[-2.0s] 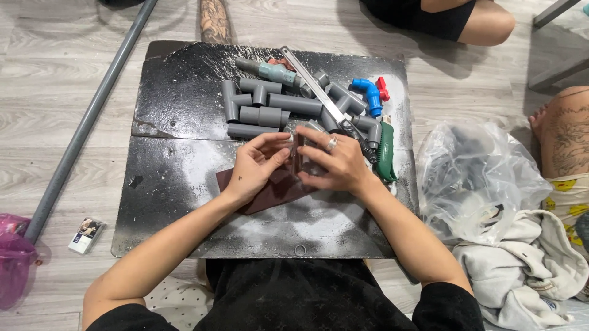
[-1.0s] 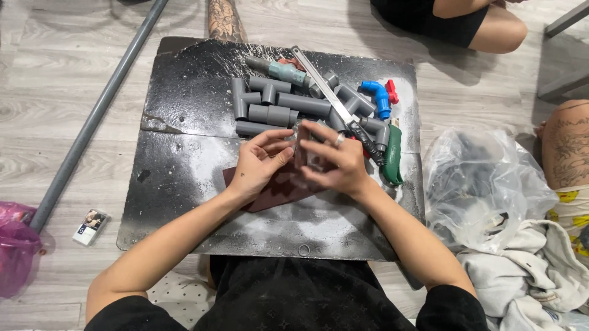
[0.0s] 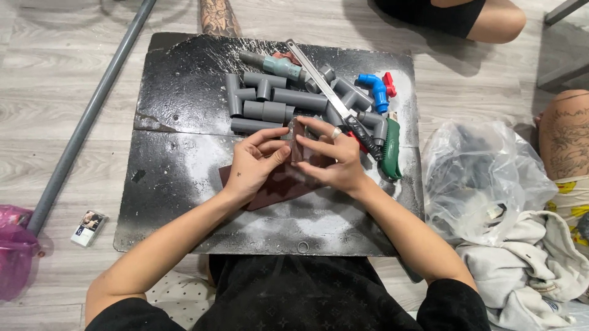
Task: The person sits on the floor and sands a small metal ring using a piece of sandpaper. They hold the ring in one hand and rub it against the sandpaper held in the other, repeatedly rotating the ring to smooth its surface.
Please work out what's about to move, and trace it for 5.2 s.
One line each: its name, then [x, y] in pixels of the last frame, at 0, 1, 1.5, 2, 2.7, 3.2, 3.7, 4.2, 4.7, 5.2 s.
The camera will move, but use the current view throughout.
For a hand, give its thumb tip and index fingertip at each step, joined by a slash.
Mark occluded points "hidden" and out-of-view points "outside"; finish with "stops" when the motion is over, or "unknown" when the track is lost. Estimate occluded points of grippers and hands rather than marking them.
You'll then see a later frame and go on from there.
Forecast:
small folded piece of sandpaper: [298, 142] [295, 146] [292, 150] [292, 156] [287, 154] [284, 151] [286, 156] [287, 153] stops
right hand: [290, 163]/[291, 142] [291, 166]/[290, 147] [289, 166]/[290, 148] [290, 170]/[289, 154] stops

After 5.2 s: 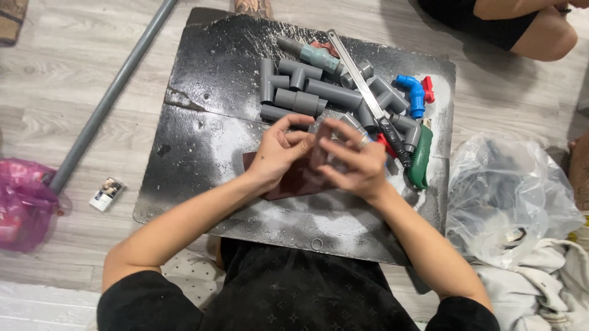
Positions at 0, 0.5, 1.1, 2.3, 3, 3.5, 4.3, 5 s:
small folded piece of sandpaper: [321, 145] [323, 142] [328, 142] [328, 135] [330, 133] [328, 132] [327, 142] [321, 146]
left hand: [315, 137]/[312, 119] [318, 140]/[312, 119] [319, 144]/[313, 121] [320, 143]/[314, 129] [316, 138]/[311, 128] [314, 138]/[307, 130] stops

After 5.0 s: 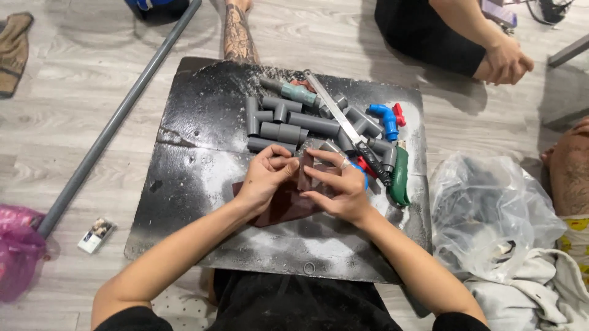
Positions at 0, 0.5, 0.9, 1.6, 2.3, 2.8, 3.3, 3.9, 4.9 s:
small metal ring: [296, 157] [299, 163] [299, 150] [305, 159] [304, 164] [304, 165] [303, 165] [304, 166] [306, 170]
small folded piece of sandpaper: [306, 173] [311, 165] [321, 152] [311, 170] stops
left hand: [299, 164]/[292, 159] [300, 163]/[292, 159] [296, 152]/[299, 143] [302, 162]/[303, 152] [302, 163]/[303, 156] [302, 167]/[304, 158] [302, 165]/[303, 157] [303, 167]/[304, 158] [303, 171]/[305, 163]
right hand: [301, 188]/[305, 166] [306, 181]/[311, 162] [314, 172]/[328, 147] [307, 186]/[311, 164] [306, 182]/[307, 163] [305, 183]/[306, 163] [302, 183]/[304, 163] [301, 187]/[303, 166] [307, 186]/[310, 165]

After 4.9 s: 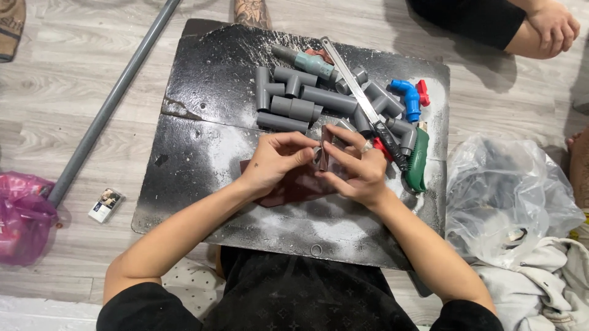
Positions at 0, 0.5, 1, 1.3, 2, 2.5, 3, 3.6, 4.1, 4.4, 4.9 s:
small metal ring: [318, 152] [314, 143] [312, 145] [313, 146] [315, 149] [312, 141] [311, 143] [306, 138] [303, 142] [303, 141] [305, 149]
small folded piece of sandpaper: [325, 150] [319, 154] [318, 159] [321, 154] [327, 146] [319, 159] [321, 153] [336, 150] [335, 141] stops
left hand: [315, 152]/[317, 144] [313, 143]/[315, 132] [313, 143]/[314, 135] [313, 145]/[314, 137] [316, 149]/[315, 140] [312, 141]/[313, 135] [315, 147]/[317, 138] [307, 141]/[310, 134] stops
right hand: [319, 170]/[323, 147] [314, 169]/[317, 151] [314, 173]/[314, 157] [315, 173]/[319, 153] [318, 167]/[320, 149] [317, 171]/[317, 156] [322, 170]/[324, 152] [333, 168]/[336, 146] [326, 165]/[334, 141] stops

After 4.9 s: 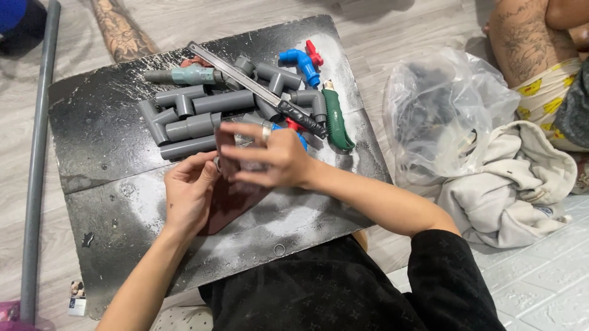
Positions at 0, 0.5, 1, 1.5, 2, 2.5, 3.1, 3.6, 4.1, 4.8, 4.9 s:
small metal ring: [217, 165] [216, 164] [217, 163] [214, 160] [215, 158] [214, 159] [217, 159] [212, 156] [212, 155] [207, 154] [208, 151]
small folded piece of sandpaper: [225, 153] [228, 151] [224, 154] [220, 165] [219, 166] [217, 171] [220, 161] [213, 172] [216, 169] [225, 133] [221, 138]
left hand: [211, 161]/[215, 152] [209, 159]/[214, 150] [211, 158]/[215, 149] [215, 158]/[217, 150] [218, 158]/[218, 150] [217, 159]/[217, 151] [217, 159]/[217, 151] [214, 157]/[215, 150] [215, 157]/[215, 149] [195, 149]/[202, 139] [194, 149]/[203, 138]
right hand: [231, 177]/[221, 156] [232, 175]/[222, 156] [230, 178]/[218, 161] [225, 182]/[212, 165] [224, 182]/[213, 163] [222, 185]/[209, 168] [224, 180]/[213, 162] [220, 186]/[209, 170] [227, 181]/[214, 168] [228, 155]/[225, 129] [224, 159]/[220, 131]

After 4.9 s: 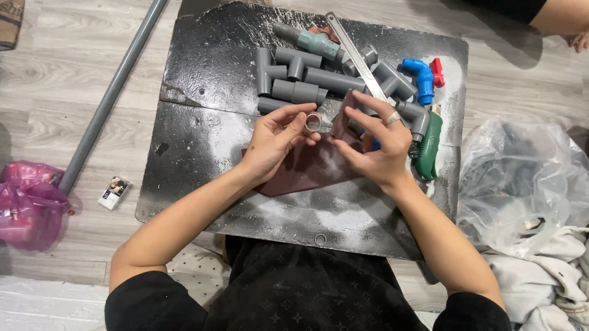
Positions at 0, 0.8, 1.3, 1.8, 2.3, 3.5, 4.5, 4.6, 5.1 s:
small metal ring: [313, 121] [312, 121] [310, 116] [308, 115] [305, 133] [307, 130] [304, 125] [306, 122] [313, 121]
small folded piece of sandpaper: [342, 116] [328, 124] [328, 123] [328, 123] [325, 127] [323, 127] [324, 127] [325, 126] [330, 129]
left hand: [304, 114]/[313, 107] [311, 124]/[307, 112] [308, 123]/[303, 114] [308, 122]/[304, 113] [310, 126]/[305, 114] [312, 129]/[305, 111] [304, 122]/[303, 116] [307, 122]/[305, 116] [313, 128]/[310, 111]
right hand: [332, 135]/[347, 109] [319, 142]/[329, 118] [319, 142]/[328, 117] [318, 142]/[329, 118] [317, 146]/[324, 121] [315, 146]/[323, 123] [315, 145]/[323, 121] [316, 144]/[324, 121] [319, 145]/[328, 124]

